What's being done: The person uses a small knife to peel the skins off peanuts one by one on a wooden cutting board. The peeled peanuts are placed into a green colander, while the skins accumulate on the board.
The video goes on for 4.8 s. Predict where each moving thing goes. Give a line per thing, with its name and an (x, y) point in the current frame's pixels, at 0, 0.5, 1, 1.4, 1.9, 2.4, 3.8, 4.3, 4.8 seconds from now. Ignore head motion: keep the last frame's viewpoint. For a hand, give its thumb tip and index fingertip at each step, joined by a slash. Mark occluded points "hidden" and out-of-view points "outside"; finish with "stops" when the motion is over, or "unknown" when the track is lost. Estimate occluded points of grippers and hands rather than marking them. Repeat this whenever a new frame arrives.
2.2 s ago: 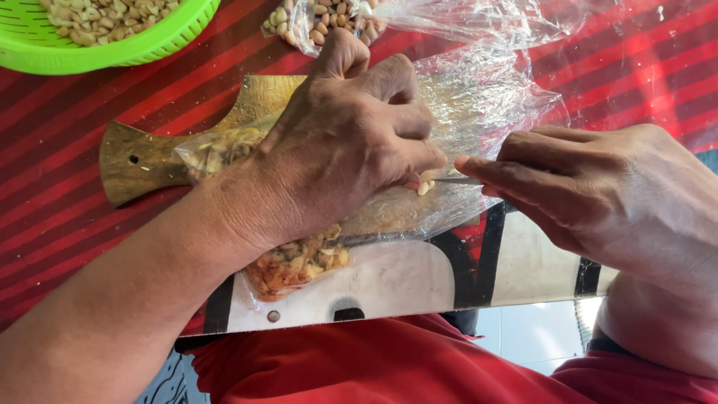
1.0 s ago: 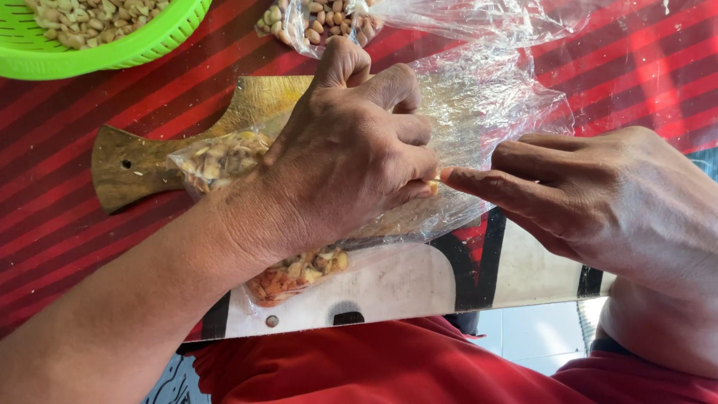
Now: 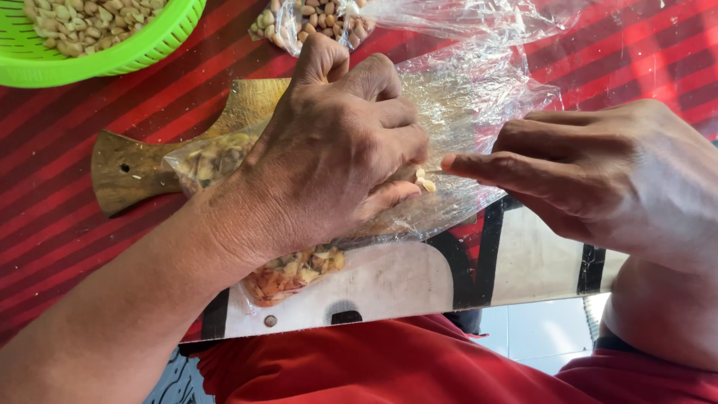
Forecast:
small knife with dark handle: hidden (566, 143) (567, 145) (565, 143) (573, 140) (597, 135) (503, 135) (508, 77) outside
left hand: (417, 195)/(412, 159) (427, 198)/(420, 175) (436, 192)/(423, 179) (435, 191)/(422, 181) (426, 222)/(467, 129) (446, 188)/(500, 90) unknown
right hand: (499, 185)/(454, 163) (526, 176)/(451, 180) (530, 173)/(451, 181) (527, 175)/(449, 179) (522, 172)/(458, 176) (533, 172)/(480, 169) (448, 176)/(429, 169) (446, 107)/(434, 86) outside

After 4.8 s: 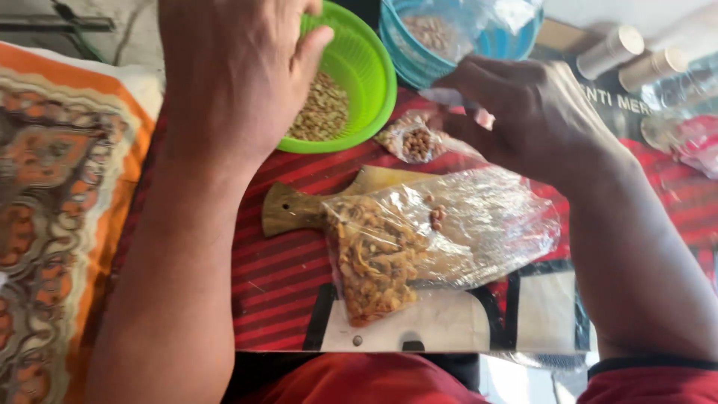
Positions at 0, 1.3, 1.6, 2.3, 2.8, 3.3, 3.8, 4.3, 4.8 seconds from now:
small knife with dark handle: (494, 107) (550, 251) (553, 238) (549, 259) (555, 257) (550, 258) (544, 257) (542, 258) (541, 262)
left hand: (333, 34)/(313, 26) (465, 244)/(482, 233) (461, 241)/(494, 215) (471, 266)/(524, 212) (480, 257)/(531, 219) (482, 256)/(536, 209) (481, 257)/(532, 208) (426, 250)/(504, 192) (442, 247)/(502, 189)
right hand: (443, 122)/(444, 94) (515, 277)/(482, 255) (530, 265)/(485, 240) (526, 278)/(476, 259) (528, 277)/(482, 263) (534, 286)/(479, 265) (526, 286)/(478, 267) (520, 292)/(472, 264) (510, 296)/(469, 268)

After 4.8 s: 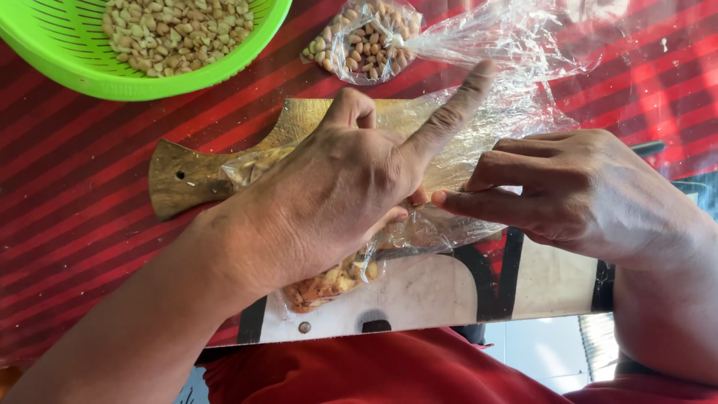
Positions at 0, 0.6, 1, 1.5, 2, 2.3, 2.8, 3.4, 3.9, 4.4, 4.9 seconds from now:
small knife with dark handle: (544, 177) (552, 168) (551, 162) (543, 164) (541, 166) (540, 169) (539, 170) (549, 166) (548, 169) (551, 172) (555, 167)
peanut: (418, 199) (414, 204) (416, 201) (415, 206) (413, 211) (415, 211) (419, 215) hidden hidden (411, 204) (425, 207)
left hand: (403, 179)/(474, 76) (444, 172)/(518, 94) (442, 174)/(524, 86) (444, 165)/(530, 83) (442, 157)/(525, 90) (448, 162)/(525, 102) (487, 133)/(507, 93) (458, 180)/(531, 106) (467, 178)/(526, 101) (424, 168)/(501, 64) (429, 232)/(509, 75)
right hand: (503, 227)/(442, 201) (507, 209)/(446, 199) (503, 193)/(451, 188) (513, 201)/(447, 187) (510, 197)/(447, 191) (512, 198)/(445, 193) (511, 193)/(446, 195) (510, 191)/(452, 193) (512, 192)/(448, 191) (502, 221)/(448, 192) (502, 222)/(445, 190)

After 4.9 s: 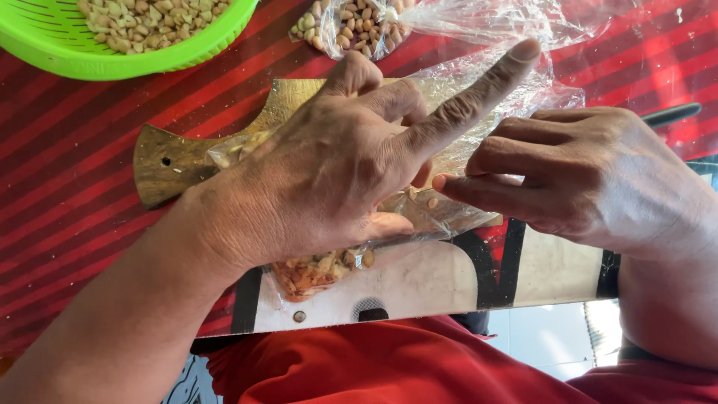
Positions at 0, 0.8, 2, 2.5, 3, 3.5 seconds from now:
small knife with dark handle: (556, 153) (579, 152) (595, 131) (506, 157) (518, 117) (530, 24)
left hand: (427, 223)/(509, 54) (430, 169)/(498, 92) (411, 138)/(447, 17) outside outside outside
right hand: (502, 211)/(442, 179) (507, 195)/(465, 188) (518, 170)/(485, 167) (438, 195)/(418, 184) (431, 123)/(424, 116) (421, 44)/outside

